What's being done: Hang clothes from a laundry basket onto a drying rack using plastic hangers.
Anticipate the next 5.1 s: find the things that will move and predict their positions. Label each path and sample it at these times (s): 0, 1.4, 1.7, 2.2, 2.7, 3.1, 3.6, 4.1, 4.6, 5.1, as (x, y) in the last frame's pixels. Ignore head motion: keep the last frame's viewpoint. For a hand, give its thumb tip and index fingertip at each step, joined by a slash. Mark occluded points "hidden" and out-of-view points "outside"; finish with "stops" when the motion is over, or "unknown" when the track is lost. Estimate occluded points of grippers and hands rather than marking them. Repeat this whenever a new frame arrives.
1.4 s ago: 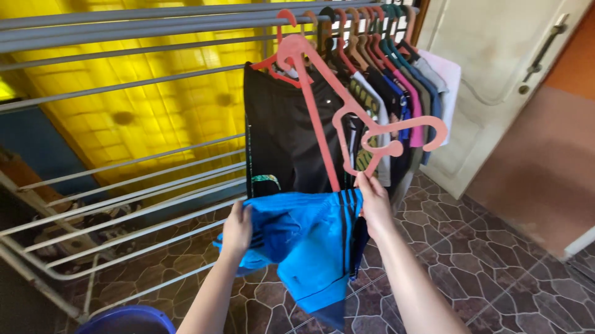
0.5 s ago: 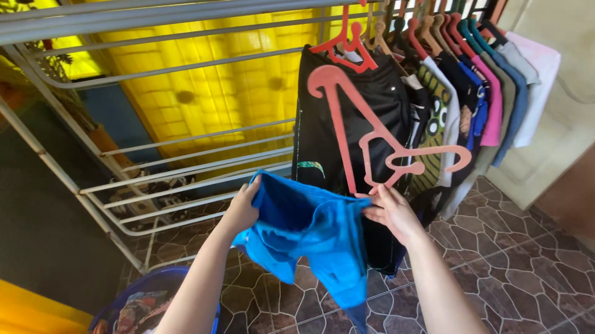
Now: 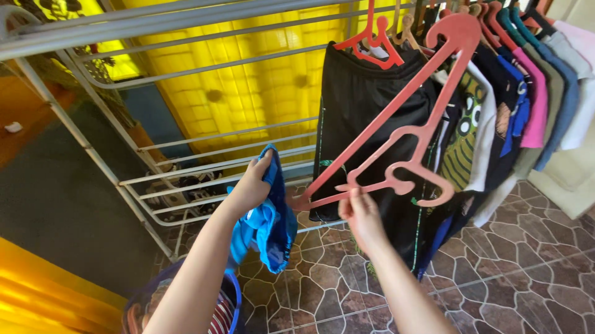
blue shorts: (265, 218) (301, 274) (297, 277) (299, 274) (295, 255) (295, 264) (317, 274) (319, 270) (306, 274) (306, 263)
pink plastic hanger: (400, 148) (304, 233) (304, 239) (316, 224) (293, 209) (302, 213) (312, 214) (304, 216) (300, 214) (299, 206)
left hand: (262, 185)/(271, 151) (242, 227)/(261, 216) (268, 233)/(278, 214) (264, 240)/(265, 222) (235, 228)/(241, 220) (242, 229)/(244, 224) (231, 240)/(238, 222) (283, 220)/(285, 220) (278, 216)/(281, 217) (276, 205)/(278, 206)
right hand: (355, 189)/(338, 190) (330, 254)/(333, 250) (331, 259)/(333, 256) (344, 243)/(353, 242) (358, 238)/(364, 211) (363, 230)/(365, 224) (375, 232)/(375, 229) (369, 233)/(370, 220) (370, 233)/(368, 202) (371, 231)/(373, 194)

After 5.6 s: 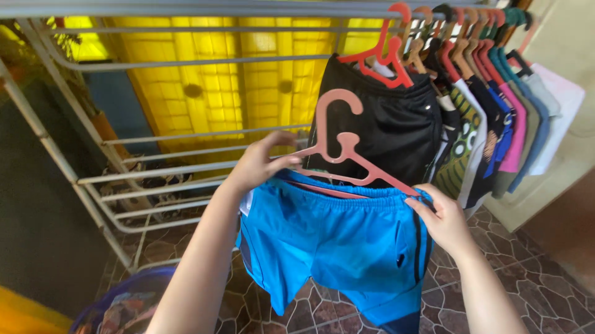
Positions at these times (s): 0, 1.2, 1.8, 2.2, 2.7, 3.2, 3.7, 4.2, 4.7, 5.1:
blue shorts: (335, 246) (345, 153) (347, 140) (345, 149) (346, 159) (348, 156) (357, 154) (357, 154) (353, 161) (350, 162)
pink plastic hanger: (342, 162) (358, 67) (362, 64) (360, 67) (357, 81) (358, 80) (367, 72) (367, 65) (362, 61) (362, 53)
left hand: (298, 161)/(294, 141) (352, 86)/(342, 62) (366, 59)/(354, 37) (368, 63)/(350, 37) (365, 68)/(353, 49) (363, 67)/(354, 59) (375, 67)/(361, 45) stops
right hand: (408, 202)/(409, 191) (380, 107)/(390, 103) (382, 101)/(391, 99) (378, 109)/(386, 106) (405, 99)/(426, 89) (394, 105)/(405, 97) (454, 95)/(460, 79) (473, 83)/(486, 72) (450, 93)/(464, 75) (475, 97)/(480, 82)

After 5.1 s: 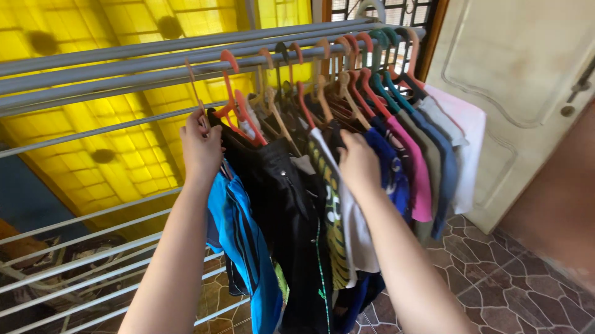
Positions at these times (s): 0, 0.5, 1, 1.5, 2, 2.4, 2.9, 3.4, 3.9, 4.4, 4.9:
blue shorts: (237, 232) (250, 230) (247, 217) stops
pink plastic hanger: (205, 116) (210, 113) (222, 135) stops
left hand: (219, 128)/(202, 110) (239, 143)/(207, 117) (239, 183)/(234, 163) (218, 284)/(220, 252) outside/(136, 296) outside unknown
right hand: (342, 147)/(343, 130) (352, 172)/(371, 146) (390, 216)/(390, 208) (382, 282)/(383, 266) (314, 312)/(310, 328) outside outside outside outside outside outside

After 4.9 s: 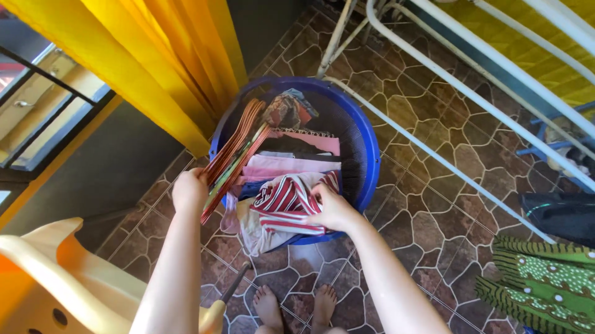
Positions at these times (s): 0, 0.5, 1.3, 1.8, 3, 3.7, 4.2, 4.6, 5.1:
red and white striped shorts: (293, 204) (336, 220) outside outside outside outside outside outside outside
salmon plastic hanger: (228, 153) (204, 110) outside hidden hidden hidden hidden hidden hidden
left hand: (204, 173)/(201, 169) (166, 214)/(188, 195) outside unknown
right hand: (304, 218)/(313, 194) (392, 220)/(361, 207) unknown

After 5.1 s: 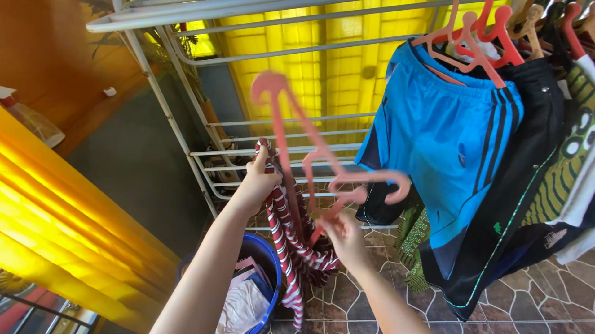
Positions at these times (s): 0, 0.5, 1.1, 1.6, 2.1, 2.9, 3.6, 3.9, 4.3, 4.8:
red and white striped shorts: (293, 237) (291, 238) (323, 249) (335, 245) (331, 255) (321, 241) (331, 238) (326, 236) (327, 235) (346, 227)
salmon plastic hanger: (316, 167) (331, 224) (326, 196) (336, 187) (337, 190) (319, 165) (336, 151) (333, 147) (334, 157) (366, 131)
left hand: (279, 181)/(264, 144) (264, 173)/(256, 140) (253, 187)/(257, 172) (264, 187)/(259, 177) (277, 199)/(278, 191) (256, 185)/(259, 183) (242, 177)/(244, 173) (237, 171)/(237, 167) (243, 169)/(244, 167) (293, 132)/(277, 125)
right hand: (325, 222)/(323, 217) (338, 257)/(337, 254) (370, 214)/(371, 209) (386, 199)/(382, 194) (382, 199)/(378, 195) (405, 179)/(405, 171) (425, 174)/(424, 164) (425, 175)/(428, 159) (421, 188)/(421, 182) (442, 169)/(445, 165)

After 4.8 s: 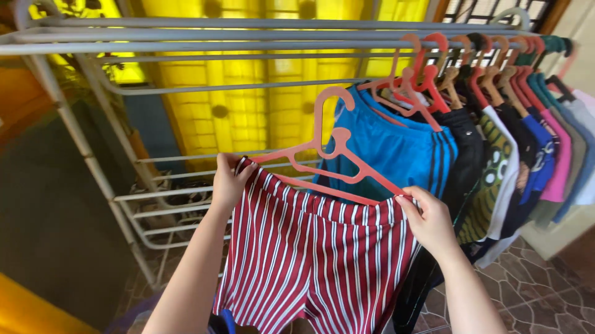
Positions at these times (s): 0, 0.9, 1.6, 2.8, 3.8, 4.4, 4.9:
red and white striped shorts: (311, 260) (358, 179) (357, 182) (370, 183) stops
salmon plastic hanger: (325, 162) (369, 100) (384, 109) (381, 102) (381, 102) hidden hidden
left hand: (253, 165)/(235, 159) (318, 101)/(316, 95) (339, 100)/(340, 90) (319, 110)/(312, 100) (208, 173)/(198, 161) (74, 241)/(65, 227) outside
right hand: (398, 199)/(400, 194) (405, 122)/(412, 119) (406, 133)/(412, 130) (420, 146)/(442, 132) (361, 183)/(374, 177) (247, 194)/(253, 186) (165, 293)/(163, 288)

